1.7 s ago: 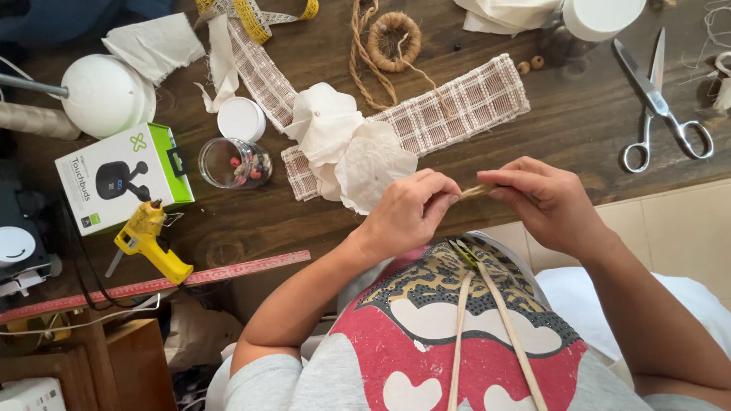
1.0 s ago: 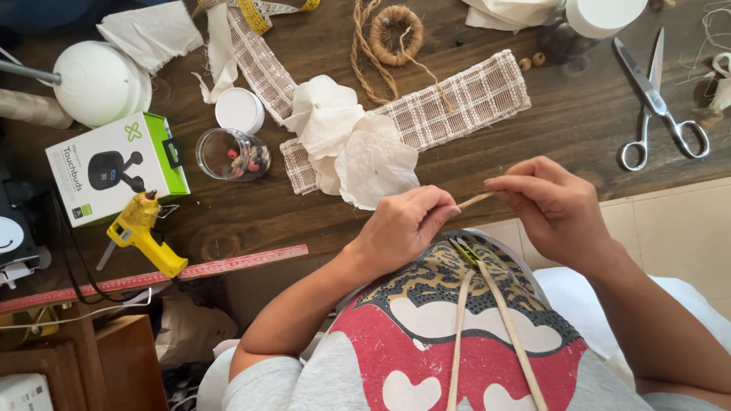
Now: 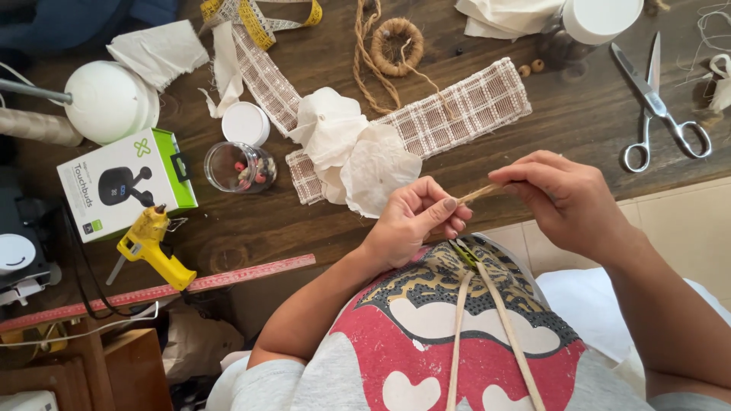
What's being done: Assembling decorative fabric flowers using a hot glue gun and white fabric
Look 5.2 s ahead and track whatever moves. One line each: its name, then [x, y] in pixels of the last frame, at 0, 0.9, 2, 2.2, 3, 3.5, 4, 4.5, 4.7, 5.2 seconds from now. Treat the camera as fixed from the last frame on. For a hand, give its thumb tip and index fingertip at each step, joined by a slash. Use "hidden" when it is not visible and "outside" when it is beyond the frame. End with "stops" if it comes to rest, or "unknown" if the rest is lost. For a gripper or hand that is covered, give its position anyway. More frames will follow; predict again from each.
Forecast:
short piece of jute twine: [477, 193] [468, 188] [402, 216] [396, 217] hidden hidden hidden hidden hidden hidden
white fabric flower cutout: [380, 171] [380, 171] [380, 171] [380, 171] [387, 181] [394, 184] [400, 179] [396, 184] [398, 185] [405, 178]
left hand: [454, 202]/[448, 208] [451, 218]/[444, 220] [403, 216]/[402, 214] [399, 221]/[396, 217] [366, 191]/[360, 189] [376, 195]/[371, 198] [362, 188]/[374, 175] [385, 188]/[388, 187] [384, 186]/[388, 187] [391, 183]/[392, 181]
right hand: [512, 183]/[495, 177] [490, 171]/[472, 159] [417, 216]/[402, 213] [403, 222]/[394, 217] [399, 189]/[400, 189] [397, 189]/[398, 189] [403, 194]/[409, 195] [398, 192]/[403, 193] [398, 192]/[403, 191] [402, 189]/[397, 193]

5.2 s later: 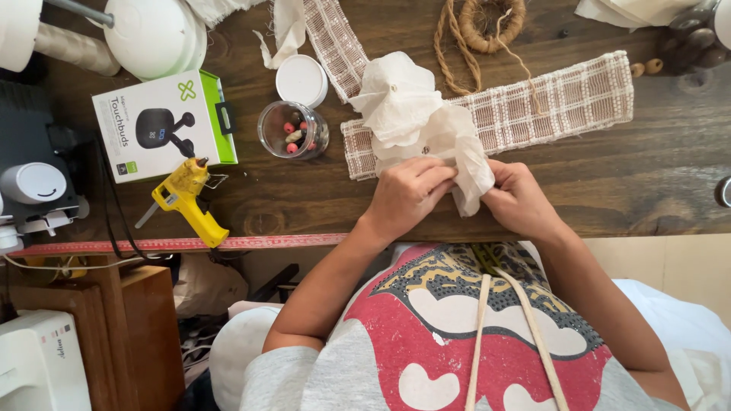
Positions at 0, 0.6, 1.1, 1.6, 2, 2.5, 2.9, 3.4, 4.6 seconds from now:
short piece of jute twine: hidden hidden hidden [457, 178] [447, 187] [435, 185] [444, 165] [465, 182] hidden
white fabric flower cutout: [471, 174] [493, 174] [499, 181] [446, 174] [451, 190] [440, 184] [454, 165] [470, 181] [437, 166]
left hand: [453, 176]/[456, 175] [474, 178]/[481, 166] [474, 184]/[479, 180] [432, 182]/[426, 175] [402, 167]/[398, 166] [411, 144]/[411, 145] [404, 141]/[398, 142] [443, 191]/[448, 170] [398, 175]/[400, 183]
right hand: [464, 184]/[457, 188] [477, 181]/[480, 173] [488, 186]/[492, 170] [473, 237]/[511, 169] [492, 210]/[489, 214] [474, 178]/[508, 141] [506, 164]/[535, 149] [517, 148]/[533, 141] [489, 328]/[482, 283]

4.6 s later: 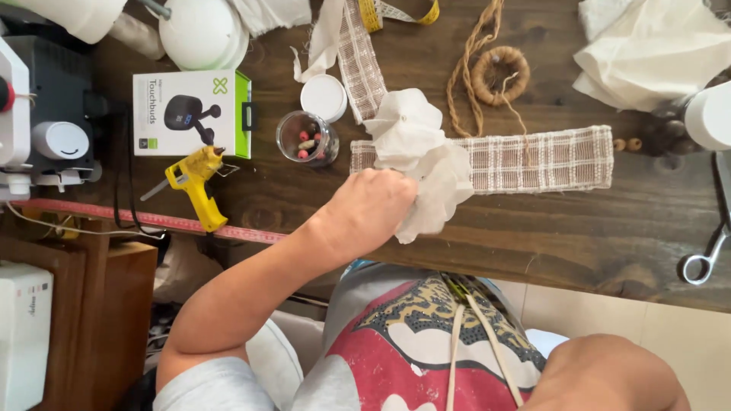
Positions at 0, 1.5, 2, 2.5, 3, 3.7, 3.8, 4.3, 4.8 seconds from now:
short piece of jute twine: hidden hidden hidden hidden [462, 204] [344, 210] [330, 210] [319, 203] [319, 203]
white fabric flower cutout: [434, 194] [469, 216] [466, 208] [473, 201] [452, 218] [320, 210] [318, 211] [317, 213] [293, 216]
left hand: [397, 196]/[398, 203] [446, 215]/[439, 219] [451, 216]/[445, 222] [462, 223]/[460, 222] [451, 222]/[450, 211] [317, 215]/[322, 212] [315, 211]/[320, 209] [307, 226]/[298, 202] [231, 202]/[177, 198]
right hand: [451, 338]/[453, 298] [441, 233]/[476, 183] [456, 224]/[467, 194] [466, 221]/[463, 214] [445, 219]/[453, 216] [335, 230]/[325, 202] [335, 224]/[334, 207] [347, 222]/[343, 217] [286, 248]/[284, 246]

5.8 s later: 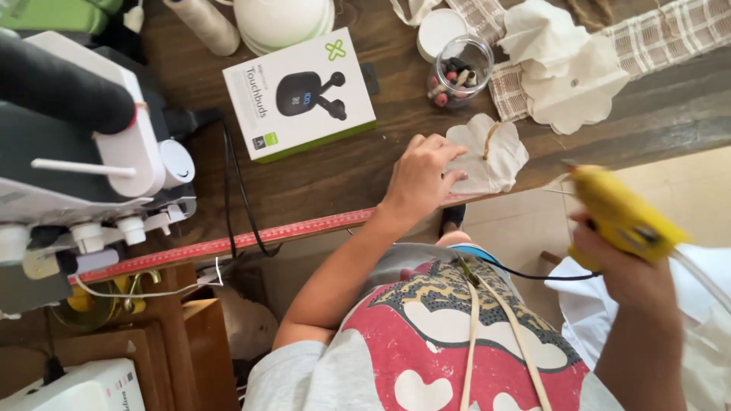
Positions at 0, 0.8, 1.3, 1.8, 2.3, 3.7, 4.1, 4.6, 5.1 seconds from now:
short piece of jute twine: [489, 139] [492, 150] [481, 153] [481, 153] [481, 150] [477, 140] stops
white fabric flower cutout: [543, 37] [543, 37] [543, 37] [543, 37] [543, 37] [543, 37] [543, 37] [562, 36] [568, 37]
stack of white fabric flower cutouts: [574, 86] [574, 86] [574, 86] [574, 86] [574, 86] [574, 86] [580, 78] [615, 82] [635, 76]
yellow hot glue gun: [625, 220] [559, 161] [551, 159] [553, 163] [561, 161] [366, 171] stops
left hand: [462, 176]/[465, 150] [489, 147]/[491, 144] [474, 148]/[476, 149] [476, 146]/[477, 146] [471, 143]/[476, 146] [373, 202]/[367, 204] [547, 135]/[547, 114] [553, 82]/[559, 78] [547, 86]/[553, 85]
right hand: [580, 231]/[583, 215] [532, 163]/[540, 180] [519, 165]/[534, 181] [520, 172]/[536, 191] [529, 165]/[531, 173] [534, 376]/[532, 380] [610, 56]/[627, 57] [636, 55]/[645, 44] [608, 10]/[609, 7]

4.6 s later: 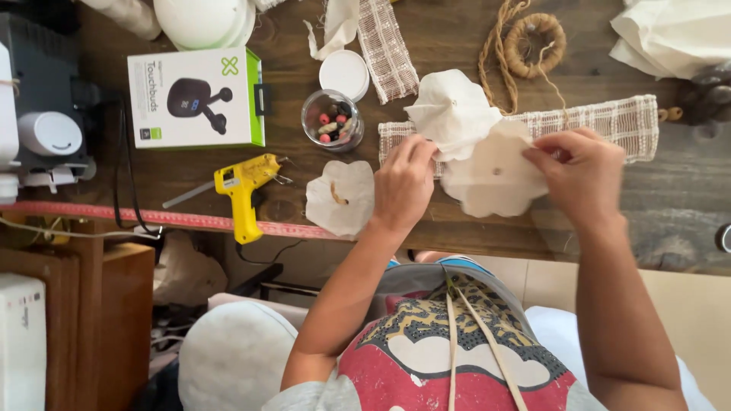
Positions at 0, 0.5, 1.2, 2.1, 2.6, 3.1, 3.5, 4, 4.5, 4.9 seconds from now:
white fabric flower cutout: [342, 198] [342, 198] [342, 198] [353, 206] [346, 222] [345, 229] [343, 231] [346, 231] hidden hidden
white fabric flower cutout: [452, 112] [459, 115] [363, 207] [277, 202] [324, 185] [332, 187] [337, 189] [339, 190] [343, 192] [348, 195]
left hand: [430, 155]/[432, 153] [429, 157]/[433, 157] [345, 238]/[306, 214] [269, 214]/[252, 186] [304, 194]/[295, 169] [320, 198]/[317, 180] [328, 203]/[322, 181] [322, 199]/[321, 186] [331, 198]/[321, 198] [338, 196]/[335, 200]
right hand: [526, 151]/[535, 143] [488, 102]/[482, 101] [388, 192]/[409, 173] [333, 193]/[341, 176] [341, 191]/[354, 198] [338, 190]/[352, 199] [337, 195]/[349, 196] [341, 189]/[351, 194] [336, 194]/[360, 201] [359, 227]/[376, 190]

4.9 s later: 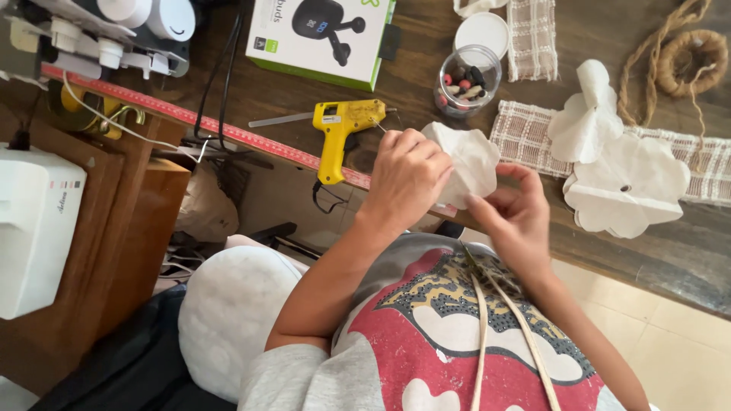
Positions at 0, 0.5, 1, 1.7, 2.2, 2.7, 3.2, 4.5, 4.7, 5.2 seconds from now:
white fabric flower cutout: hidden hidden hidden hidden hidden [436, 177] [421, 177] [469, 175] stops
white fabric flower cutout: [459, 166] [444, 167] [439, 168] [435, 162] [441, 160] [435, 162] [421, 163] [471, 167] stops
left hand: [450, 164]/[445, 166] [442, 156]/[432, 156] [443, 155]/[434, 154] [440, 167]/[434, 164] [447, 164]/[436, 161] [416, 165]/[404, 152] [399, 169]/[395, 157] [463, 184]/[460, 185] [464, 189]/[463, 191] [473, 195]/[478, 169]
right hand: [467, 200]/[494, 168] [442, 202]/[473, 184] [467, 161]/[470, 162] [458, 141]/[470, 143] [448, 177]/[454, 166] [437, 164]/[439, 160] [436, 165]/[436, 164] [455, 188]/[458, 187] [456, 191]/[457, 192] [467, 198]/[468, 197]

